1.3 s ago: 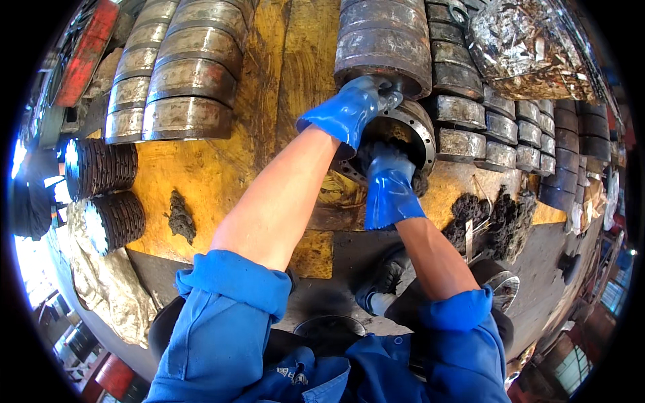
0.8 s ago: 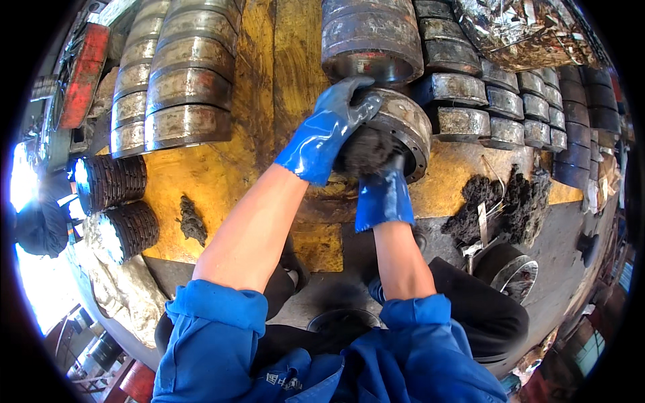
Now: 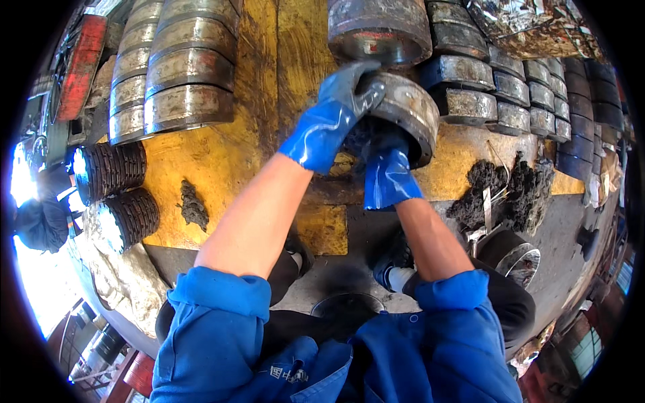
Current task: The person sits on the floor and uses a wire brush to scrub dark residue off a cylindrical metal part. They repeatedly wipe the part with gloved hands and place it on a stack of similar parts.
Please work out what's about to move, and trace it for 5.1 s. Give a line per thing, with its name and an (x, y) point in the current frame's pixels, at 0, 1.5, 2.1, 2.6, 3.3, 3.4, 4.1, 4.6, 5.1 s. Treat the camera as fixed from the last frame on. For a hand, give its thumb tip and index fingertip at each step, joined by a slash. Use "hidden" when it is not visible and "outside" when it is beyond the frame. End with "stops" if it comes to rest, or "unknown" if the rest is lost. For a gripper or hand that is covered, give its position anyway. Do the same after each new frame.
shiny steel ring with bolt holes: (395, 119) (388, 161) stops
dark fibrous wiping wad: (365, 137) (371, 112) hidden hidden hidden hidden hidden (223, 171) (223, 171)
small metal hammer: hidden hidden (477, 243) (477, 243) (468, 254) (469, 257) hidden hidden (463, 262)
left hand: (382, 88)/(378, 65) (443, 74)/(457, 57) unknown
right hand: (365, 132)/(372, 127) (542, 133)/(537, 53) (455, 260)/(450, 266) (445, 247)/(446, 244) (444, 248)/(445, 246) (448, 246)/(448, 245) (495, 187)/(497, 195) (496, 194)/(497, 194) (505, 204)/(501, 203)

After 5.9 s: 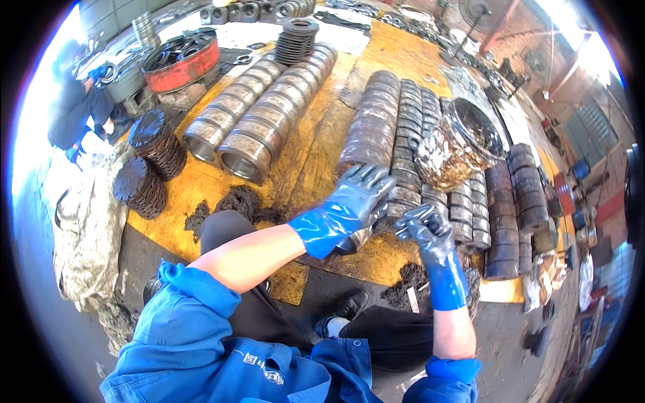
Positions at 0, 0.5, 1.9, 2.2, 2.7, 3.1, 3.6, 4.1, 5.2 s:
shiny steel ring with bolt holes: (353, 238) (353, 238) (347, 227) (346, 228) (342, 227) (350, 222) stops
bent wire hook with loop handle: (395, 226) (384, 217) (462, 232) (446, 236) (361, 266) (352, 256) (344, 251) (339, 255) (346, 260)
left hand: (383, 207)/(393, 180) (372, 234)/(384, 216) (330, 231)/(352, 203) (334, 236)/(347, 204) (338, 229)/(349, 199) (346, 216)/(354, 197) (353, 218)/(358, 195) (351, 219)/(355, 196) (348, 220)/(353, 195)
right hand: (413, 223)/(411, 217) (408, 219)/(407, 215) (441, 242)/(439, 229) (435, 252)/(430, 242) (368, 274)/(367, 280) (348, 256)/(348, 262) (342, 258)/(342, 261) (333, 264)/(334, 267) (339, 265)/(339, 272)

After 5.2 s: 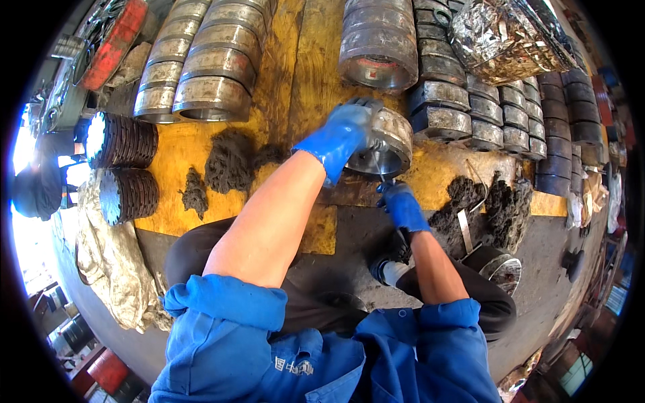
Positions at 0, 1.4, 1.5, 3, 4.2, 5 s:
shiny steel ring with bolt holes: (379, 142) (380, 164) (381, 164) (361, 175) (306, 27) (298, 11)
bent wire hook with loop handle: (383, 181) (480, 209) (480, 209) hidden hidden hidden
left hand: (378, 144)/(378, 104) (372, 185)/(376, 134) (372, 188)/(377, 137) (222, 21)/(216, 9) (219, 23)/(216, 12) (219, 26)/(214, 15)
right hand: (376, 190)/(377, 198) (495, 233)/(493, 233) (498, 235)/(497, 235) (362, 181)/(359, 185) (293, 10)/(304, 10) outside

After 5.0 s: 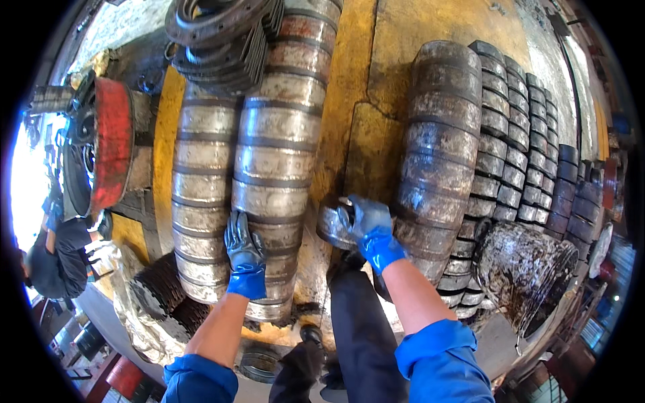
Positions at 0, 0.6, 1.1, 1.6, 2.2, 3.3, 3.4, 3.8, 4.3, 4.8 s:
shiny steel ring with bolt holes: (345, 224) (352, 226) (349, 235) (361, 189) (379, 59) (379, 27) (379, 27) (368, 31) (376, 38) (374, 44)
left hand: (255, 234)/(242, 212) (301, 94)/(302, 71) (300, 95)/(297, 76) (300, 99)/(299, 78) (302, 99)/(301, 80) (299, 92)/(297, 72) (299, 91)/(298, 71) (300, 99)/(299, 77) (304, 98)/(302, 78) (298, 98)/(294, 77)
right hand: (344, 209)/(348, 199) (340, 223)/(344, 204) (340, 231)/(343, 227) (356, 172)/(348, 172) (369, 27)/(377, 36) (435, 181)/(453, 161) (423, 159)/(443, 133) (372, 38)/(373, 9) (371, 33)/(359, 15) (360, 28)/(351, 15)

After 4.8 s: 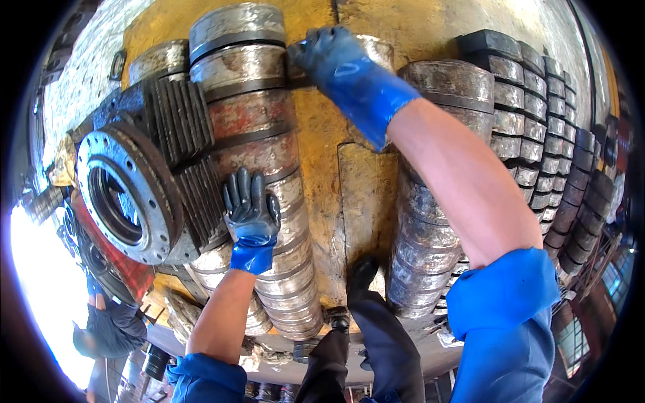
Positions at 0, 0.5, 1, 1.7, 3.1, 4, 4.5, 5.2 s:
dark grimy steel ring: (412, 305) (412, 305) (412, 305) (412, 305) (412, 305) (415, 294) (414, 298) (405, 291)
left hand: (270, 196)/(256, 173) (264, 195)/(254, 173) (270, 197)/(255, 175) (295, 293)/(274, 286) (387, 393)/(384, 385) (400, 297)/(407, 280) (396, 301)/(405, 289) (385, 300)/(394, 291)
right hand: (315, 64)/(297, 45) (341, 156)/(343, 120) (423, 259)/(444, 245) (430, 246)/(450, 234) (386, 383)/(386, 376) (443, 304)/(448, 301) (440, 304)/(444, 302) (459, 310)/(466, 304)

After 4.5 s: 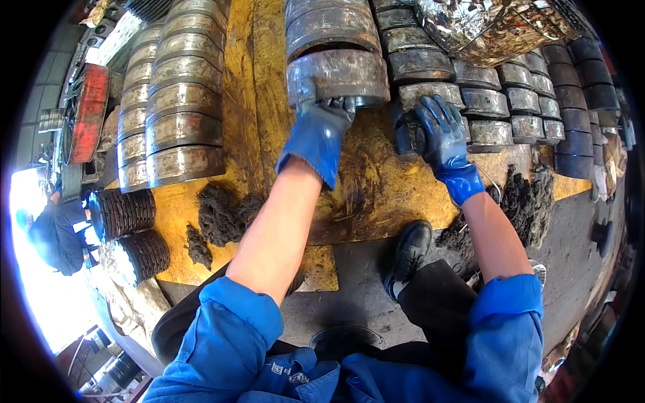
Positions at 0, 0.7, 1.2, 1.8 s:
dark grimy steel ring: (338, 80) (335, 104) (336, 95) (336, 95)
left hand: (300, 77)/(321, 75) (293, 103)/(312, 99) (255, 115)/(270, 118) (187, 155)/(207, 148)
right hand: (421, 130)/(419, 108) (480, 168)/(486, 148) (474, 252)/(476, 250) (455, 235)/(459, 234)

